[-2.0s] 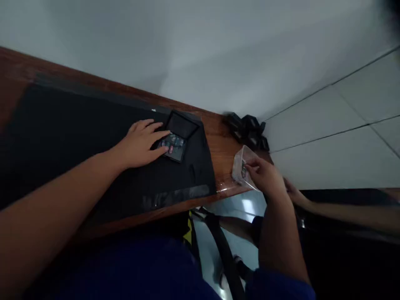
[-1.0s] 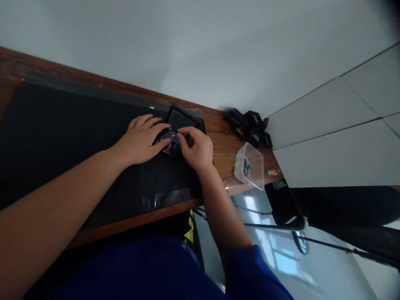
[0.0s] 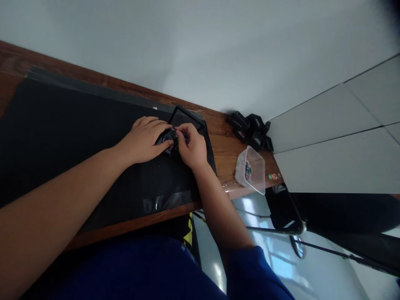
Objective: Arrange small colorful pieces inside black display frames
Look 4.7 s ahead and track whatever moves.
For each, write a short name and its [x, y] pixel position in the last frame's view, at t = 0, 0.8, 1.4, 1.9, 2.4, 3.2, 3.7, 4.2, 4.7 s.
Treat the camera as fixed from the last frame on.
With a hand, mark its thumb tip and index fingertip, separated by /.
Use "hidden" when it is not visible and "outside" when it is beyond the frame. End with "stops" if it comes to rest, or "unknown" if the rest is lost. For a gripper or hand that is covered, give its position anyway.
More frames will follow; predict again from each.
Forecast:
small colorful nail piece: [176, 129] [174, 129] [181, 131] [177, 133] [177, 130] [186, 129] [185, 136] [186, 136] [177, 146]
left hand: [171, 141]/[173, 128] [170, 139]/[170, 123] [169, 138]/[170, 125] [167, 134]/[169, 130] [170, 139]/[168, 132] [171, 141]/[171, 132] [170, 140]/[174, 134] [170, 140]/[176, 135] [170, 140]/[174, 137]
right hand: [176, 132]/[175, 131] [173, 133]/[172, 132] [182, 132]/[181, 132] [178, 137]/[177, 135] [177, 134]/[175, 133] [189, 130]/[186, 130] [185, 135]/[185, 135] [186, 136]/[186, 137] [179, 145]/[179, 147]

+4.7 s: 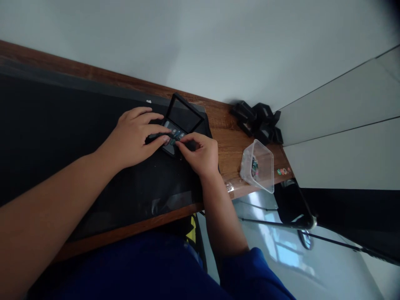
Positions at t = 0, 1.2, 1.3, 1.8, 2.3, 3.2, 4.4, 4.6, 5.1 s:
left hand: [167, 136]/[172, 133] [158, 131]/[160, 128] [159, 131]/[160, 129] [160, 135]/[164, 130] [160, 137]/[165, 132] [161, 139]/[165, 125] [160, 137]/[160, 115] [160, 136]/[162, 126] [160, 136]/[158, 109]
right hand: [177, 141]/[177, 143] [180, 144]/[174, 142] [178, 145]/[174, 143] [187, 144]/[182, 141] [178, 147]/[178, 144] [187, 147]/[187, 149] [167, 149]/[177, 147] [172, 146]/[178, 146] [209, 126]/[232, 109]

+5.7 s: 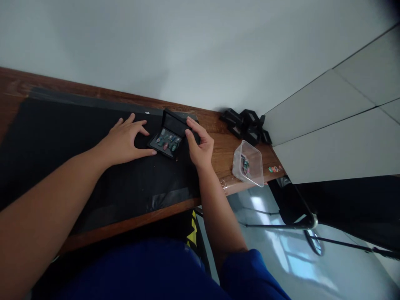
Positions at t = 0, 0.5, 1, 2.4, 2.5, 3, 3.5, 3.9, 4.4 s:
black hinged display frame with colorful pieces: [170, 136] [163, 142] [162, 141] [172, 148] [195, 159] [286, 177] [267, 157] [266, 154] [266, 154]
left hand: [156, 152]/[150, 136] [155, 151]/[145, 120] [156, 153]/[150, 125] [157, 151]/[152, 127] [157, 150]/[152, 127] [157, 148]/[151, 126] [150, 134]/[145, 118] [147, 132]/[141, 121] [150, 131]/[140, 118]
right hand: [186, 130]/[181, 122] [172, 148]/[176, 135] [163, 159]/[162, 150] [161, 170]/[190, 128] [181, 181]/[216, 139] [275, 174]/[296, 175] [258, 157]/[275, 160] [259, 156]/[275, 155] [256, 159]/[266, 155]

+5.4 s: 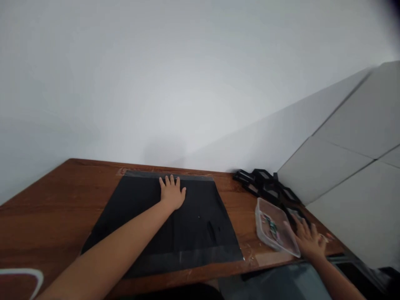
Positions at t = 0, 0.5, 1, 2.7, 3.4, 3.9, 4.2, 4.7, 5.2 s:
empty black hinged display frame: hidden hidden hidden [275, 196] [226, 181] [191, 181] [192, 180] [195, 185] [196, 187]
left hand: [183, 188]/[178, 178] [182, 186]/[182, 177] [195, 217]/[196, 216] [200, 203]/[197, 206] [196, 193]/[192, 174] unknown

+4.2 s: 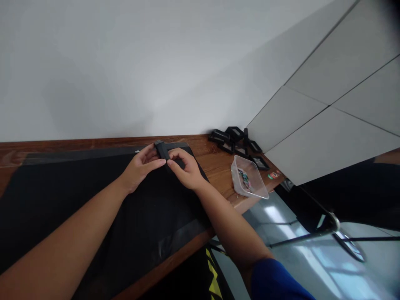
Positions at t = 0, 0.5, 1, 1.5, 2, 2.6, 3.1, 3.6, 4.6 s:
empty black hinged display frame: [162, 152] [170, 159] [173, 162] [174, 159] [176, 161] [167, 161] stops
left hand: [169, 160]/[166, 147] [175, 172]/[165, 146] [175, 175]/[163, 146] [170, 171]/[160, 139] unknown
right hand: [166, 162]/[170, 161] [171, 171]/[175, 147] [174, 174]/[173, 144] [179, 157]/[188, 130] [181, 147]/[183, 136] [187, 151]/[187, 140] [240, 175]/[239, 170] [239, 170]/[235, 168] [155, 149]/[160, 146]

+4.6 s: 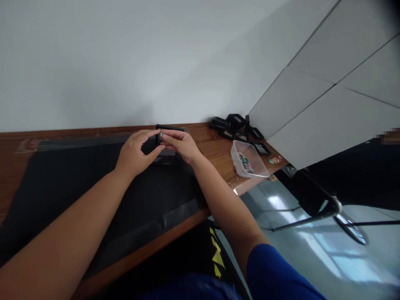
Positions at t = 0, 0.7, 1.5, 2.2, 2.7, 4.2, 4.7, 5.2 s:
small shiny pink decorated piece: [161, 137] [162, 141] [160, 142] [154, 147] [160, 150] [155, 142] stops
left hand: [162, 144]/[161, 132] [161, 143]/[161, 139] [159, 143]/[156, 133] [153, 147]/[156, 144] [161, 150]/[160, 146] [155, 143]/[152, 138] [156, 144]/[154, 138] [157, 145]/[156, 138]
right hand: [155, 135]/[159, 132] [158, 140]/[163, 137] [159, 141]/[163, 137] [166, 150]/[166, 144] [168, 151]/[165, 146] [160, 145]/[161, 141] [153, 147]/[157, 143] [153, 144]/[156, 145]

